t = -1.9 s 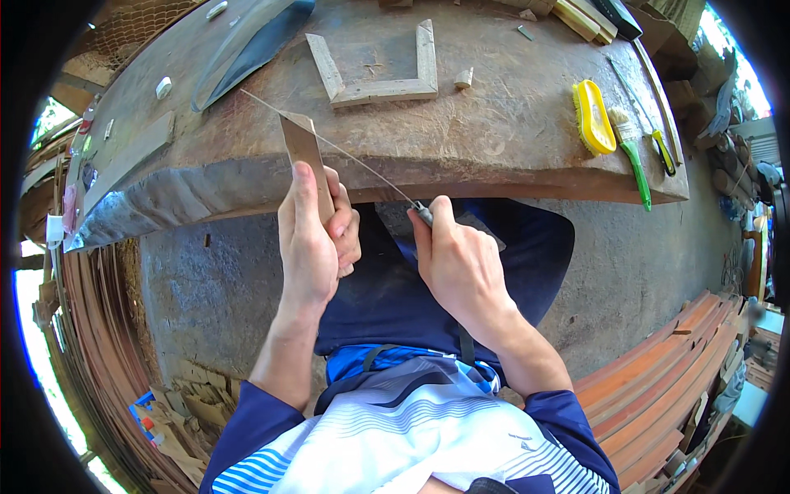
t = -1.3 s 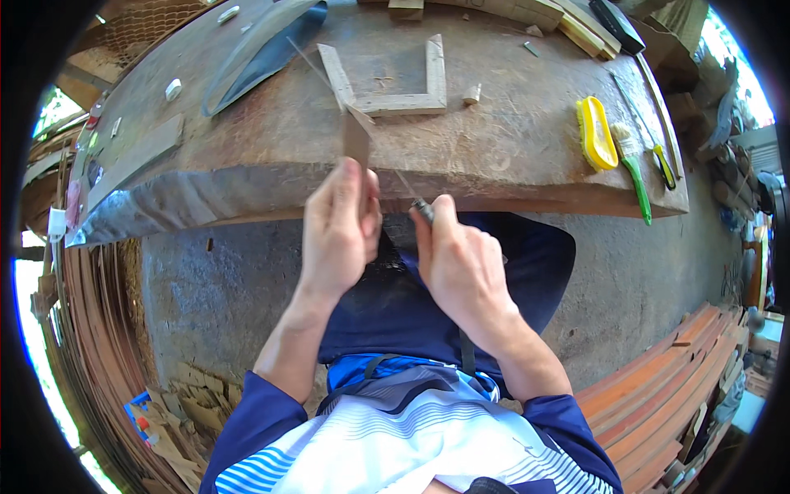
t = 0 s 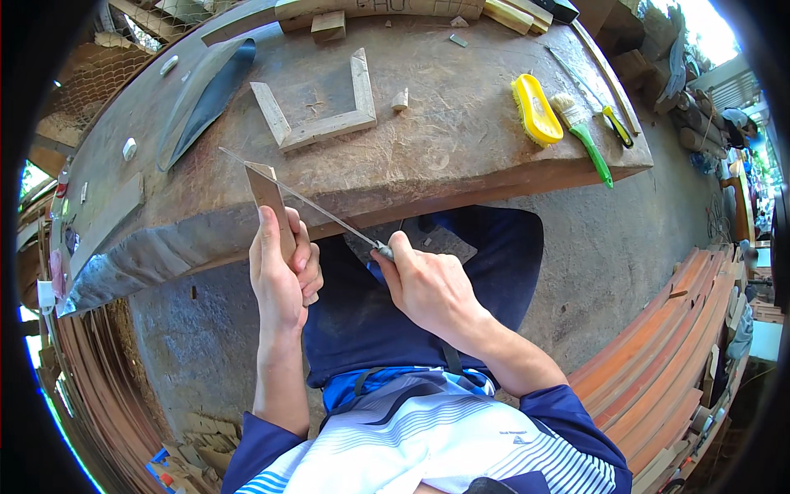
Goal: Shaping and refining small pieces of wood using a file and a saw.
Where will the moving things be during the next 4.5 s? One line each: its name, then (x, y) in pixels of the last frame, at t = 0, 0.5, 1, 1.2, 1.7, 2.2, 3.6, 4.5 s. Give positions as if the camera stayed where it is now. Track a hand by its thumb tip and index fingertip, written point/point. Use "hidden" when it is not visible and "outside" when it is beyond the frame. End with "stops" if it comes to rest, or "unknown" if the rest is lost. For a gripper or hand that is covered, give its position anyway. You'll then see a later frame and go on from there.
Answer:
short wooden strip with mitred end: (273, 214) (278, 210) (281, 209) (283, 209) (289, 206) hidden (320, 212) (236, 226)
thin saw blade with grey handle: (315, 206) (320, 203) (322, 202) (324, 201) (328, 198) (330, 199) (333, 189) (307, 201)
left hand: (257, 205)/(300, 223) (264, 201)/(306, 221) (269, 200)/(307, 222) (271, 199)/(310, 221) (275, 196)/(315, 218) unknown

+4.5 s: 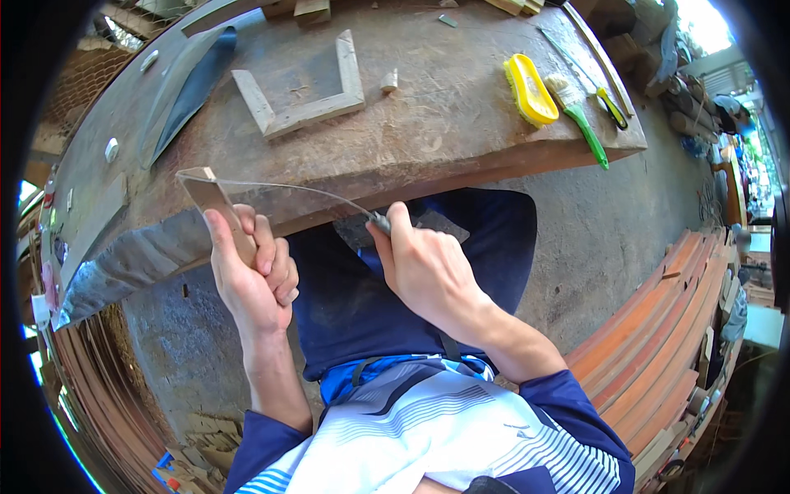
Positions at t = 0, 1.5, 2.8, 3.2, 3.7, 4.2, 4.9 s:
short wooden strip with mitred end: (222, 217) (272, 204) (207, 237) (201, 232) (247, 209) (427, 178) (288, 184)
thin saw blade with grey handle: (296, 188) (316, 189) (262, 200) (254, 215) (281, 195) (448, 171) (313, 164)
left hand: (202, 203)/(250, 221) (239, 197)/(285, 221) (188, 232)/(229, 242) (182, 225)/(225, 241) (228, 204)/(275, 226) (403, 163)/(423, 204) (256, 173)/(313, 213)
right hand: (372, 239)/(395, 234) (359, 252)/(380, 250) (341, 238)/(358, 219) (339, 251)/(347, 229) (358, 247)/(371, 233) (454, 225)/(470, 226) (395, 244)/(415, 238)

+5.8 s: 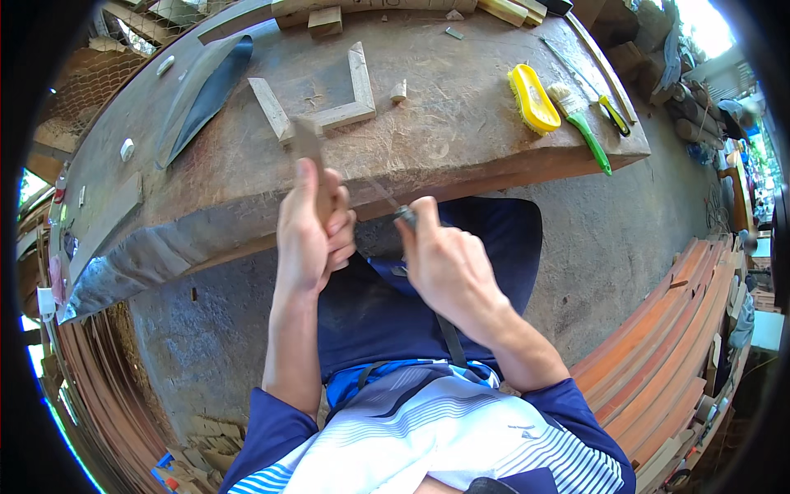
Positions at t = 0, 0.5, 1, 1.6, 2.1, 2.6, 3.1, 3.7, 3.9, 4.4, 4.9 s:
short wooden strip with mitred end: (316, 173) (457, 149) (452, 132) (455, 133) (454, 130) (455, 131) (456, 132) (456, 133) (457, 133) (454, 134) (446, 144)
thin saw blade with grey handle: (364, 175) (487, 142) (480, 135) (474, 116) (474, 114) (473, 114) (473, 114) (475, 114) (475, 113) (477, 128) (474, 147)
left hand: (305, 157)/(345, 189) (473, 161)/(446, 128) (466, 132)/(451, 108) stops
right hand: (408, 229)/(426, 223) (506, 202)/(518, 206) (499, 193)/(511, 199) (490, 167)/(502, 180) (490, 168)/(500, 181) (490, 170)/(500, 183) (489, 169)/(499, 182) (491, 169)/(501, 180) (490, 168)/(501, 179) (491, 185)/(499, 200) (486, 203)/(496, 217)

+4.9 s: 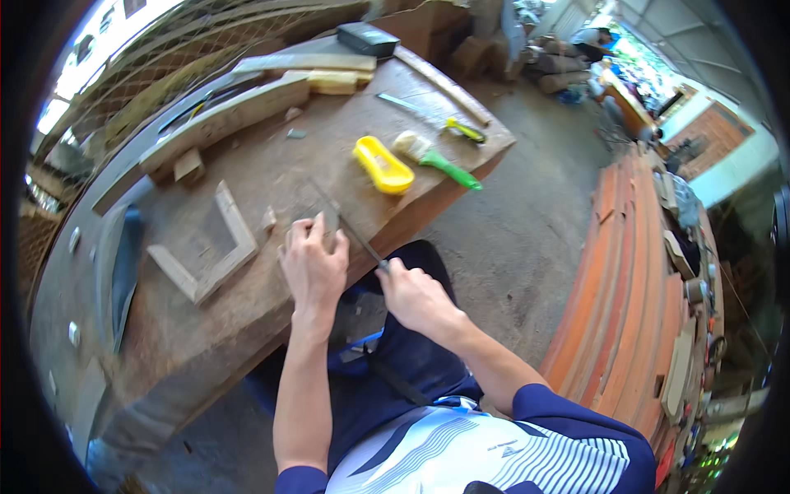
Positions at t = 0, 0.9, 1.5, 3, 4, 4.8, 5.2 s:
short wooden strip with mitred end: (327, 241) (327, 230) (321, 234) (338, 229) (341, 229) stops
thin saw blade with grey handle: (352, 231) (338, 210) (333, 212) (343, 203) (367, 223) stops
left hand: (338, 236)/(320, 215) (335, 226)/(316, 209) (331, 224)/(311, 208) (349, 228)/(328, 209) (346, 224)/(327, 204) stops
right hand: (382, 274)/(398, 278) (373, 254)/(389, 256) (364, 258)/(379, 261) (375, 249)/(389, 253) (393, 266)/(405, 269) (393, 270)/(408, 275) (393, 276)/(407, 282)

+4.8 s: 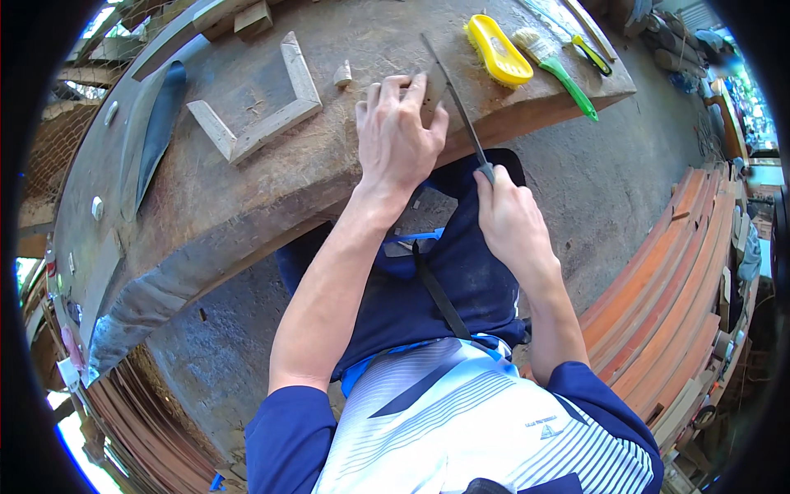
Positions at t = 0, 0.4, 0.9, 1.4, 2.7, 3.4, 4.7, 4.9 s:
thin saw blade with grey handle: (460, 109) (462, 110) (451, 84) (442, 73) (461, 96) (470, 119) (452, 82) (458, 82)
left hand: (438, 107)/(421, 75) (436, 106)/(419, 75) (437, 105)/(420, 74) (432, 102)/(418, 71) (441, 107)/(430, 70) (444, 117)/(436, 77) (447, 95)/(423, 68) (453, 92)/(433, 82)
right hand: (478, 173)/(492, 184) (475, 180)/(488, 192) (466, 143)/(477, 150) (456, 129)/(466, 140) (474, 146)/(481, 156) (477, 170)/(485, 175) (465, 149)/(472, 161) (467, 151)/(475, 161)

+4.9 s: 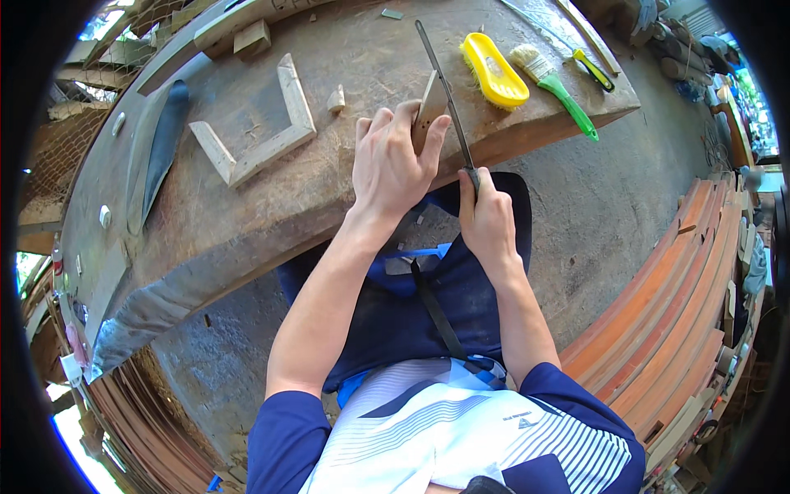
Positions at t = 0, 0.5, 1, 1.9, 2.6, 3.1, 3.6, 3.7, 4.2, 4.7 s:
short wooden strip with mitred end: (425, 123) (389, 192) (348, 257) (369, 228) (380, 206) (374, 204) (383, 189) (389, 166) (396, 155) (395, 134)
thin saw blade with grey handle: (452, 105) (396, 165) (345, 252) (371, 202) (392, 166) (390, 167) (397, 153) (410, 139) (420, 124) (408, 103)
left hand: (443, 119)/(424, 108) (387, 198)/(406, 197) (346, 285)/(367, 265) (360, 233)/(391, 235) (407, 219)/(379, 183) (384, 210)/(385, 190) (389, 192)/(393, 184) (399, 172)/(392, 166) (410, 133)/(385, 108) (400, 116)/(381, 92)
right hand: (461, 176)/(469, 185) (439, 211)/(452, 208) (420, 247)/(432, 238) (425, 246)/(438, 240) (431, 236)/(440, 237) (428, 235)/(438, 236) (433, 228)/(443, 231) (437, 217)/(448, 223) (450, 185)/(464, 195) (432, 153)/(450, 170)

